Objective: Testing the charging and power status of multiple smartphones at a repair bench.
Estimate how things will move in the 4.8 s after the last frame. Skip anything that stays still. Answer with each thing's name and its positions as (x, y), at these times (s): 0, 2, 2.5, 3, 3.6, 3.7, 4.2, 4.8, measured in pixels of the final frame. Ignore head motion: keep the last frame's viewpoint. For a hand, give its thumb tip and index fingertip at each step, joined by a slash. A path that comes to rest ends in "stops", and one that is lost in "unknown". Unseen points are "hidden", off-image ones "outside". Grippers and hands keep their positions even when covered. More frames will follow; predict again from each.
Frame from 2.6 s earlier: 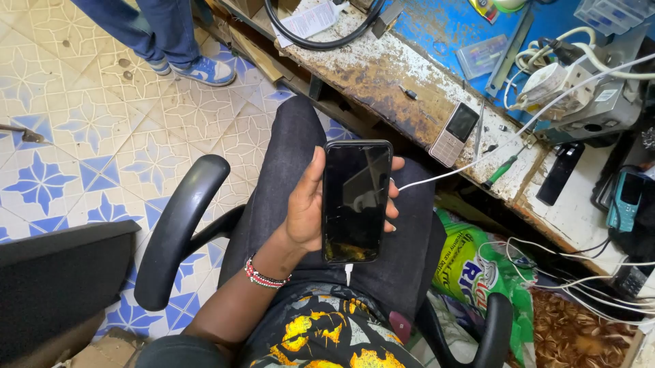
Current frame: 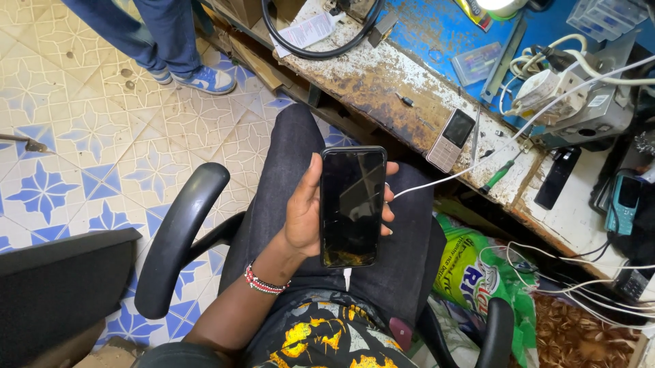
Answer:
smartphone with black screen: (352, 206) (348, 205) (334, 191) (301, 176) (311, 191) (309, 192) (311, 194) (315, 195)
black phone case: (352, 206) (348, 205) (334, 191) (301, 176) (311, 191) (309, 192) (311, 194) (315, 195)
white charging cable: (426, 186) (420, 188) (403, 193) (384, 181) (395, 187) (395, 189) stops
left hand: (314, 155)/(394, 168) (305, 151)/(390, 163) (284, 142)/(363, 141) (253, 139)/(321, 124) (253, 146)/(345, 137) (253, 146)/(347, 141) (254, 147)/(351, 143) (260, 150)/(352, 144)

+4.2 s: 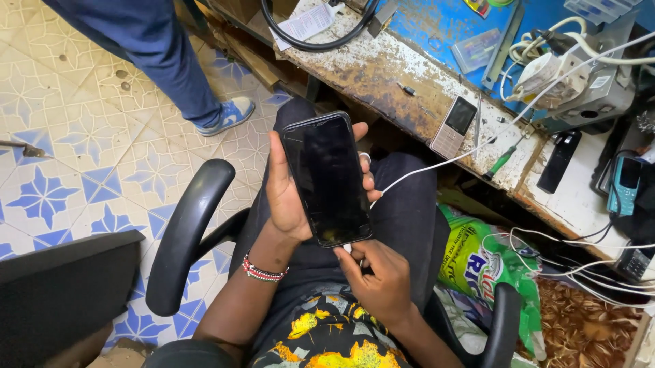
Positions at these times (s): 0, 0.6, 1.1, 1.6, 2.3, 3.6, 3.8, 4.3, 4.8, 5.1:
smartphone with black screen: (326, 180) (330, 181) (335, 182) (333, 182) (333, 182) (338, 188) (340, 189) (341, 190) stops
black phone case: (326, 180) (330, 181) (335, 182) (333, 182) (333, 182) (338, 188) (340, 189) (341, 190) stops
white charging cable: (407, 175) (413, 174) (419, 176) (424, 180) (424, 182) (424, 164) (424, 163) (429, 160) stops
left hand: (268, 135)/(364, 127) (274, 137)/(365, 129) (277, 137)/(363, 126) (277, 138)/(356, 124) (276, 139)/(355, 125) (280, 145)/(367, 131) (286, 151)/(370, 133) (290, 154)/(371, 136) (300, 159)/(376, 141) (301, 160)/(375, 141)
right hand: (338, 250)/(350, 259) (341, 249)/(350, 260) (350, 246)/(353, 256) (355, 243)/(362, 259) (355, 243)/(366, 261) (384, 228)/(365, 215) (383, 226)/(363, 212) (379, 225)/(356, 218) stops

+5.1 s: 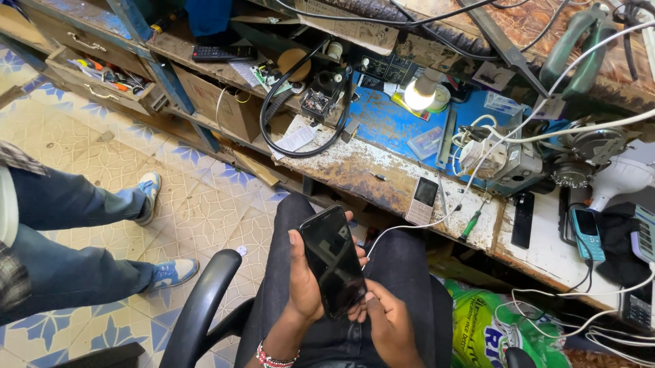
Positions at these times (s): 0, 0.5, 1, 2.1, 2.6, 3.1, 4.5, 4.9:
smartphone with black screen: (333, 261) (333, 263) (326, 258) (337, 244) (341, 240) (335, 242) (336, 219) (329, 211)
black phone case: (333, 261) (333, 263) (326, 258) (345, 243) (346, 227) (340, 222) (364, 209) (374, 182)
white phone back cover: hidden hidden hidden (342, 251) (339, 240) (333, 242) (336, 219) (329, 211)
left hand: (291, 234)/(349, 215) (290, 233)/(349, 217) (278, 222)/(344, 212) (359, 272)/(341, 234) (348, 253)/(358, 241) (343, 252)/(348, 246) (332, 246)/(340, 225) (327, 239)/(329, 215)
right hand: (367, 291)/(346, 289) (363, 300)/(349, 299) (365, 296)/(347, 295) (376, 284)/(367, 265) (360, 273)/(356, 245) (364, 270)/(350, 238) (368, 229)/(362, 222) (379, 217)/(359, 219)

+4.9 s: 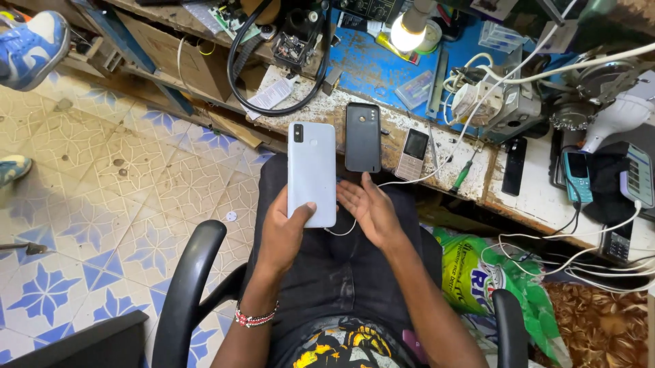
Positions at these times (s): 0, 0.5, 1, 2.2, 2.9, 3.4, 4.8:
smartphone with black screen: (312, 175) (343, 199) (315, 199) (345, 209) (347, 210) (354, 216) (314, 211)
white phone back cover: (312, 175) (346, 199) (312, 200) hidden hidden hidden (345, 210)
left hand: (312, 205)/(313, 178) (334, 220)/(344, 187) (339, 213)/(317, 179) (367, 248)/(335, 193) (366, 249)/(334, 191) (361, 259)/(339, 196) (312, 213)/(337, 204)
right hand: (367, 176)/(347, 179) (361, 226)/(341, 227) (358, 243)/(347, 230) (373, 207)/(362, 194) (374, 208)/(368, 193) (385, 199)/(377, 192) (366, 249)/(359, 231)

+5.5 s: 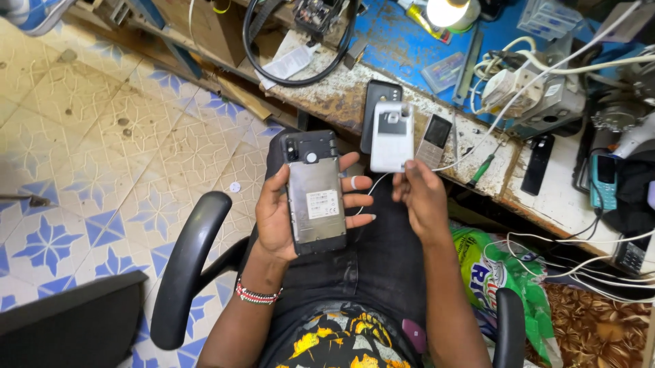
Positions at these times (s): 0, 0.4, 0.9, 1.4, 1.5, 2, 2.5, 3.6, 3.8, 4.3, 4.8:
smartphone with black screen: (314, 192) (312, 194) (302, 208) (297, 209) (289, 202) (294, 200) (285, 198) (281, 206) (288, 202) (293, 161) (304, 104)
white phone back cover: (392, 136) (387, 116) stops
white charging cable: (381, 179) (381, 179) (369, 179) (373, 188) (364, 193) (337, 215) (350, 218) (365, 224) (380, 224) (411, 128) (433, 86)
left hand: (284, 169)/(355, 156) (271, 164)/(355, 158) (273, 181)/(331, 167) (266, 179)/(317, 165) (261, 177)/(306, 161) (273, 179)/(309, 163) (273, 186)/(298, 158) (302, 202)/(301, 163) (296, 200)/(307, 159) (272, 145)/(316, 122) (271, 86)/(324, 60)
right hand: (412, 166)/(402, 162) (373, 205)/(366, 196) (356, 211)/(351, 202) (350, 212)/(347, 198) (349, 221)/(346, 213) (345, 263)/(337, 260) (342, 257)/(346, 250) (346, 261)/(350, 257) (342, 270)/(348, 260) (425, 220)/(411, 228) (376, 212)/(376, 213)

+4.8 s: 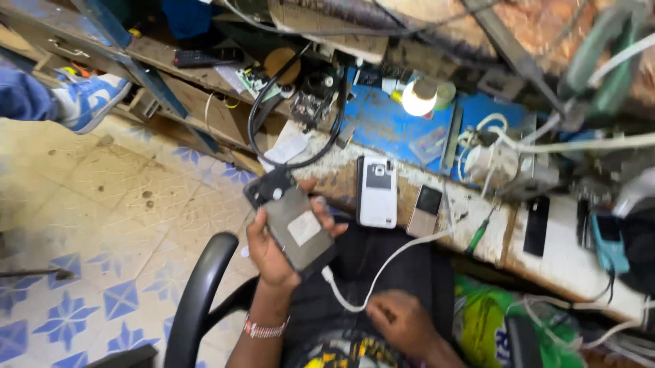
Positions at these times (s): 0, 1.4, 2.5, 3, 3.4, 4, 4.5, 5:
smartphone with black screen: (292, 222) (322, 257) (314, 261) (310, 252) (314, 256) (313, 253) (314, 238) (327, 227)
white charging cable: (387, 262) (417, 336) (401, 327) (398, 315) (399, 323) (399, 313) (401, 292) (397, 279)
left hand: (262, 209)/(313, 181) (272, 229)/(355, 215) (266, 229)/(344, 217) (263, 225)/(336, 210) (267, 228)/(340, 215) (267, 225)/(339, 212) (290, 212)/(314, 220) (326, 229)/(312, 193)
right hand: (369, 304)/(370, 303) (358, 324)/(360, 317) (361, 301)/(362, 304) stops

